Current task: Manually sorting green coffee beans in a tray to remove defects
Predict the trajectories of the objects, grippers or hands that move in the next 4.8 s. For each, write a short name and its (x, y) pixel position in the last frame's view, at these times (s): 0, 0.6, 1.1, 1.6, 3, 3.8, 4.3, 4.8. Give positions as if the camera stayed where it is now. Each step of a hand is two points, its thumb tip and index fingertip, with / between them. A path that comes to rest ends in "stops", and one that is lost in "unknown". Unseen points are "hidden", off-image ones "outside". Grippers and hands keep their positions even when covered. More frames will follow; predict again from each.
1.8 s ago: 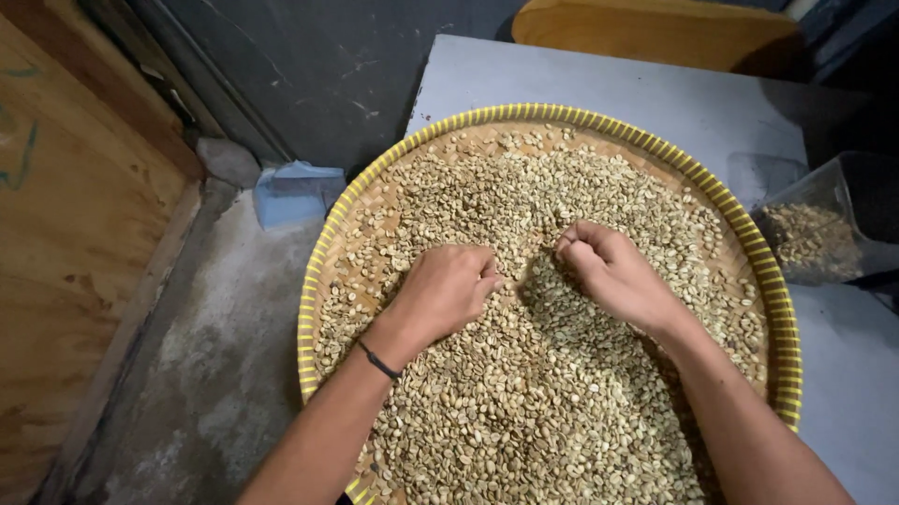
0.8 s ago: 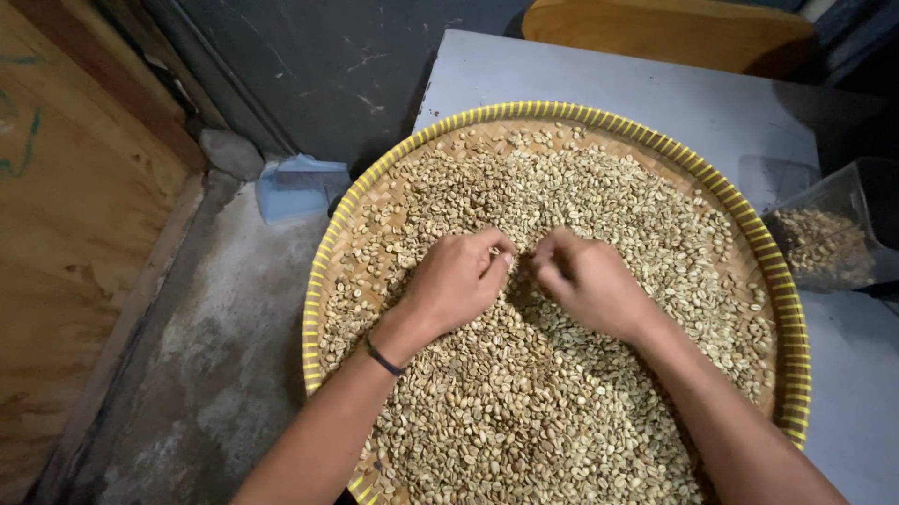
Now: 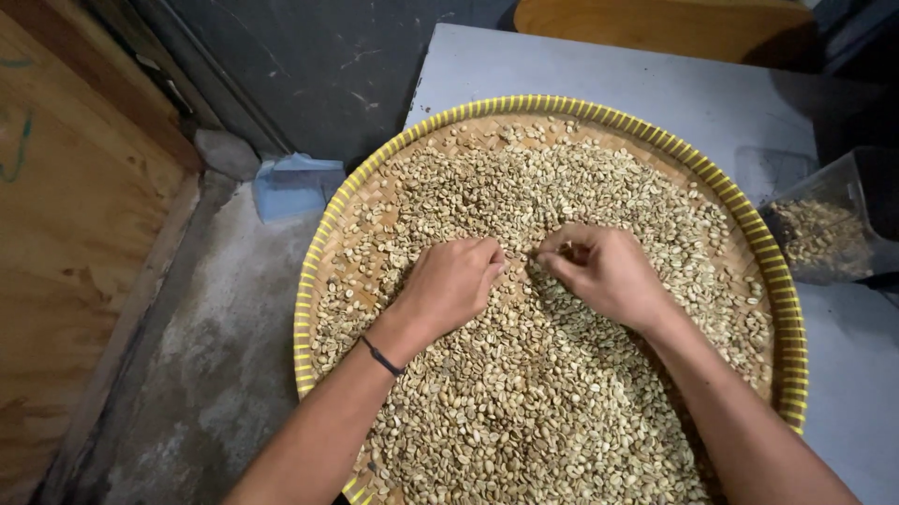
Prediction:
left hand: (496, 273)/(495, 275) (505, 268)/(512, 267) (479, 261)/(486, 259) (486, 315)/(491, 300) (488, 317)/(497, 313) (468, 234)/(478, 251) (460, 251)/(451, 249) (492, 224)/(492, 234)
right hand: (549, 264)/(545, 265) (548, 286)/(554, 277) (575, 262)/(554, 275) (551, 275)/(545, 268) (541, 314)/(532, 304) (513, 307)/(511, 293) (548, 272)/(544, 260) (550, 272)/(542, 260)

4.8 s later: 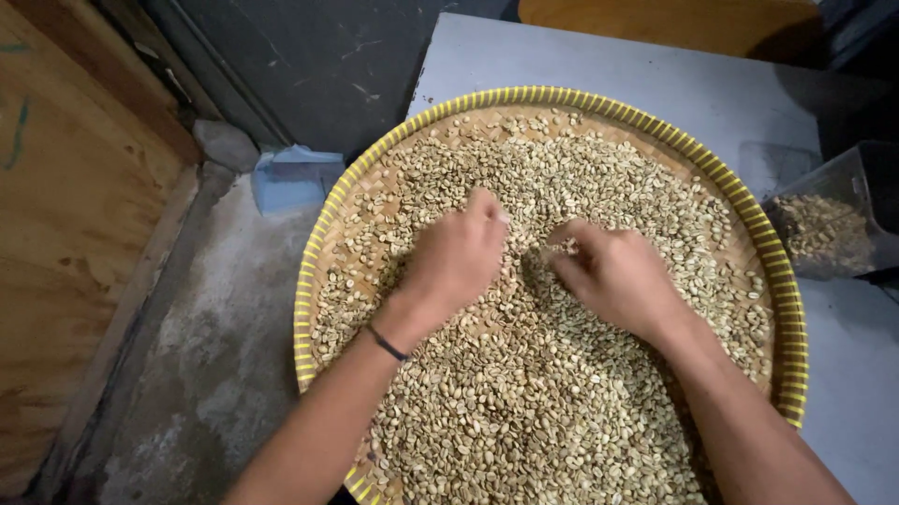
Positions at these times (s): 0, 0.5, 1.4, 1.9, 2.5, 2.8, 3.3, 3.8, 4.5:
left hand: (497, 213)/(497, 224) (472, 269)/(487, 258) (451, 203)/(454, 211) (477, 227)/(483, 231) (485, 269)/(495, 267) (493, 265)/(501, 264) (472, 211)/(486, 228) (498, 269)/(504, 273) (470, 214)/(483, 219)
right hand: (554, 262)/(546, 251) (556, 269)/(548, 262) (530, 281)/(519, 269) (559, 262)/(550, 252) (555, 263)/(555, 255) (554, 265)/(552, 260) (530, 287)/(522, 283) (565, 257)/(547, 261) (534, 286)/(530, 287)

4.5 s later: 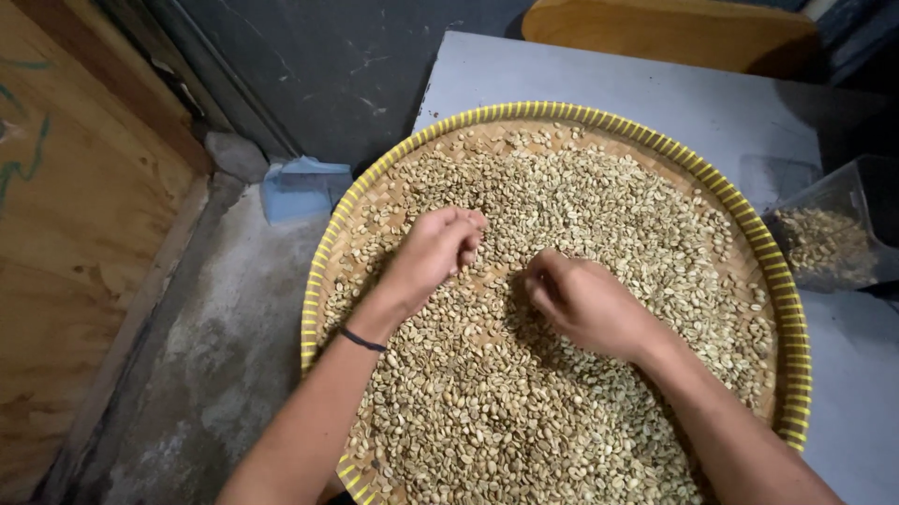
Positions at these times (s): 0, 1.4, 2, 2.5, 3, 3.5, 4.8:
left hand: (472, 226)/(484, 231) (461, 242)/(458, 258) (475, 287)/(487, 279) (454, 263)/(464, 264) (470, 267)/(484, 264) (456, 272)/(469, 270) (467, 257)/(464, 261)
right hand: (535, 296)/(530, 297) (509, 301)/(516, 295) (538, 270)/(518, 271) (512, 316)/(509, 314) (554, 266)/(538, 267) (524, 315)/(511, 308) (508, 297)/(493, 285)

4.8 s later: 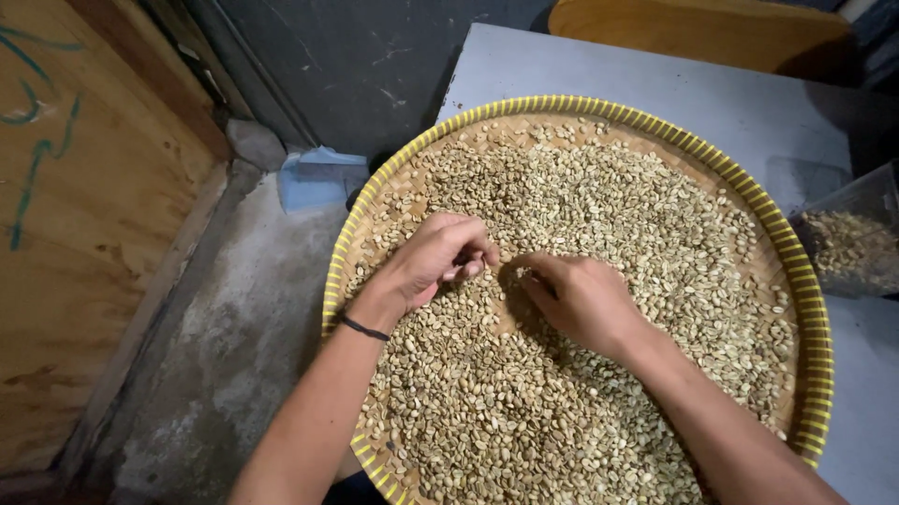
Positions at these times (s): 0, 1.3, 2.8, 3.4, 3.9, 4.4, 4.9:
left hand: (490, 246)/(487, 250) (496, 267)/(497, 285) (530, 284)/(552, 276) (523, 287)/(513, 287) (513, 252)/(517, 265) (513, 257)/(525, 259) (527, 291)/(533, 289)
right hand: (528, 289)/(513, 276) (553, 280)/(538, 271) (591, 291)/(578, 283) (561, 294)/(546, 285) (573, 284)/(561, 282) (555, 296)/(546, 293) (590, 256)/(587, 251)

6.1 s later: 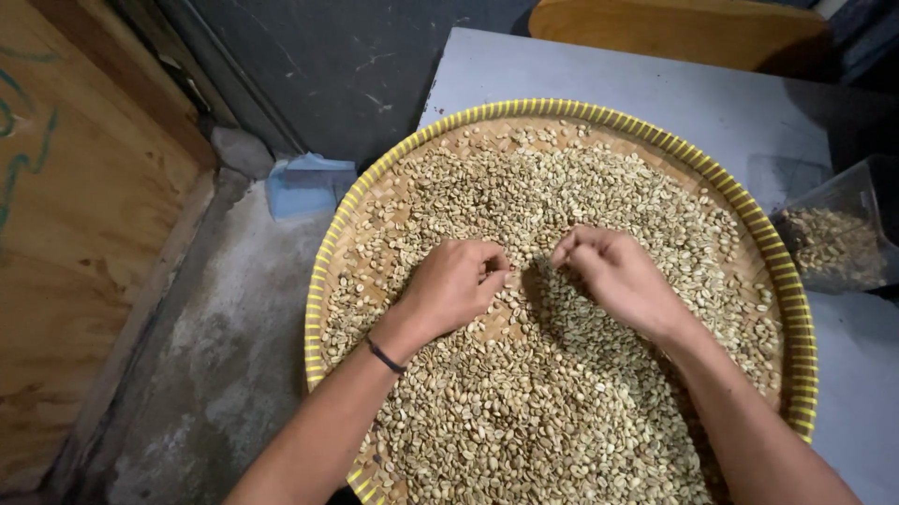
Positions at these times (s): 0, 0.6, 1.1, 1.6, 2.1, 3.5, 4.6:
left hand: (493, 292)/(495, 296) (492, 276)/(506, 273) (497, 281)/(510, 274) (490, 266)/(503, 265) (479, 262)/(485, 270) (461, 218)/(473, 231) (598, 265)/(636, 274)
right hand: (578, 262)/(554, 275) (540, 290)/(533, 291) (553, 282)/(538, 271) (574, 252)/(570, 262) (538, 281)/(521, 260) (504, 300)/(510, 300) (628, 256)/(599, 240)

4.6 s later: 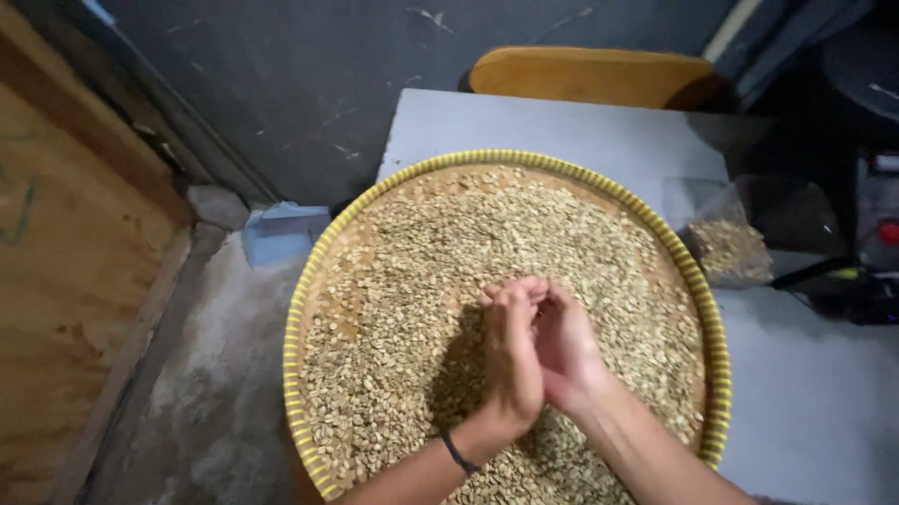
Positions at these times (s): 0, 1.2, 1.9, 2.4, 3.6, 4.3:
left hand: (516, 293)/(552, 297) (586, 389)/(591, 325) (529, 359)/(506, 294) (486, 335)/(467, 279) (464, 331)/(462, 291) (445, 317)/(458, 311)
right hand: (552, 283)/(530, 271) (787, 180)/(782, 216) (534, 290)/(546, 241) (455, 392)/(454, 332) (529, 365)/(520, 354) (502, 348)/(503, 342)

